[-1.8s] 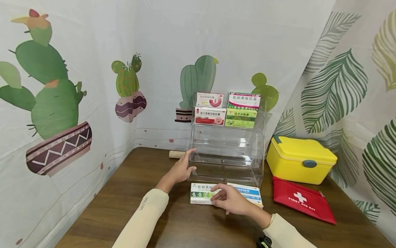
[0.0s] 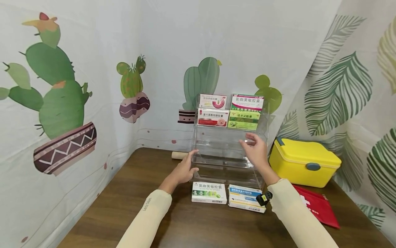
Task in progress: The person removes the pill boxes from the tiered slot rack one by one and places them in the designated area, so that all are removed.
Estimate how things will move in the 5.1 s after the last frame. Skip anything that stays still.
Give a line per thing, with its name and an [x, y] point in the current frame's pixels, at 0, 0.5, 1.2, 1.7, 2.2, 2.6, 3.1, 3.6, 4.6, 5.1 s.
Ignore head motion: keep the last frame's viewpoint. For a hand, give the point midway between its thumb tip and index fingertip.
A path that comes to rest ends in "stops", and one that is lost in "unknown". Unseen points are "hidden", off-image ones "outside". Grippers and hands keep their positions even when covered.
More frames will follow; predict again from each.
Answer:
right hand: [243, 137] [251, 121] [257, 116] [256, 116] [257, 116] [257, 116] [258, 112] [259, 109] [260, 110] [258, 117]

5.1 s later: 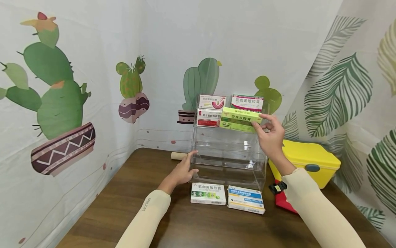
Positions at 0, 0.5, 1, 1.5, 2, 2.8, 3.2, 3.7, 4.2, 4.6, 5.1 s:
lime green pill box: [241, 120] [240, 131] [237, 141] [234, 151] [228, 163] [221, 183] [218, 189] [214, 198] [212, 201] [211, 206] [210, 209]
right hand: [257, 119] [258, 130] [257, 139] [254, 148] [246, 159] [237, 178] [233, 182] [228, 191] [226, 195] [225, 198] [225, 200]

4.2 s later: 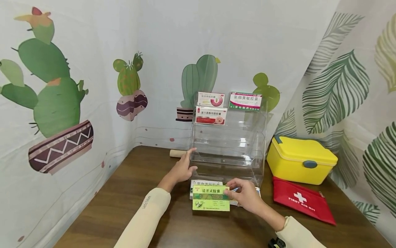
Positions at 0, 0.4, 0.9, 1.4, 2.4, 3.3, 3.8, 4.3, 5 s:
lime green pill box: [211, 198] [209, 203] [208, 206] [208, 209] stops
right hand: [225, 192] [224, 195] [224, 197] [224, 201] [225, 200] [230, 190] [232, 172] [236, 161] [241, 145]

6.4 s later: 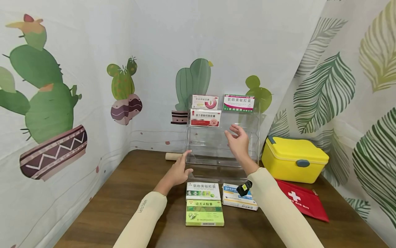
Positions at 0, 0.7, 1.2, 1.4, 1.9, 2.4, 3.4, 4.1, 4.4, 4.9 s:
red and white pill box: [205, 118] [205, 118] [205, 118] [206, 118] [205, 118] [205, 118] [209, 105] [209, 109] [208, 114] [214, 128]
right hand: [229, 127] [226, 122] [221, 116] [219, 116] [217, 116] [219, 114] [225, 106] [226, 109] [227, 115] [235, 127]

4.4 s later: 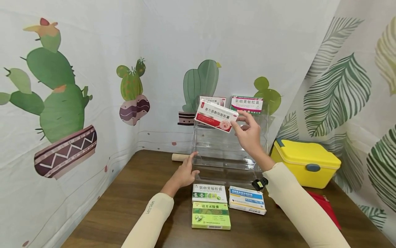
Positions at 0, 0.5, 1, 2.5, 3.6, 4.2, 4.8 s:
red and white pill box: [216, 116] [222, 130] [227, 154] [249, 212] [250, 222] stops
right hand: [235, 117] [243, 130] [250, 153] [268, 204] [265, 214] [267, 205] [265, 181]

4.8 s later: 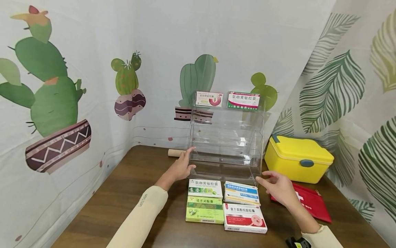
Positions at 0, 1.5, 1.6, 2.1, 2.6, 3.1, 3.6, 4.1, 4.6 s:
white pill box with magenta and green bands: [243, 101] [243, 101] [243, 101] [243, 101] [243, 101] [240, 101] [238, 102] [244, 91] [247, 90]
right hand: [260, 176] [262, 114] [261, 111] [256, 101] [257, 96] [254, 97] [254, 98] [260, 90] [265, 89]

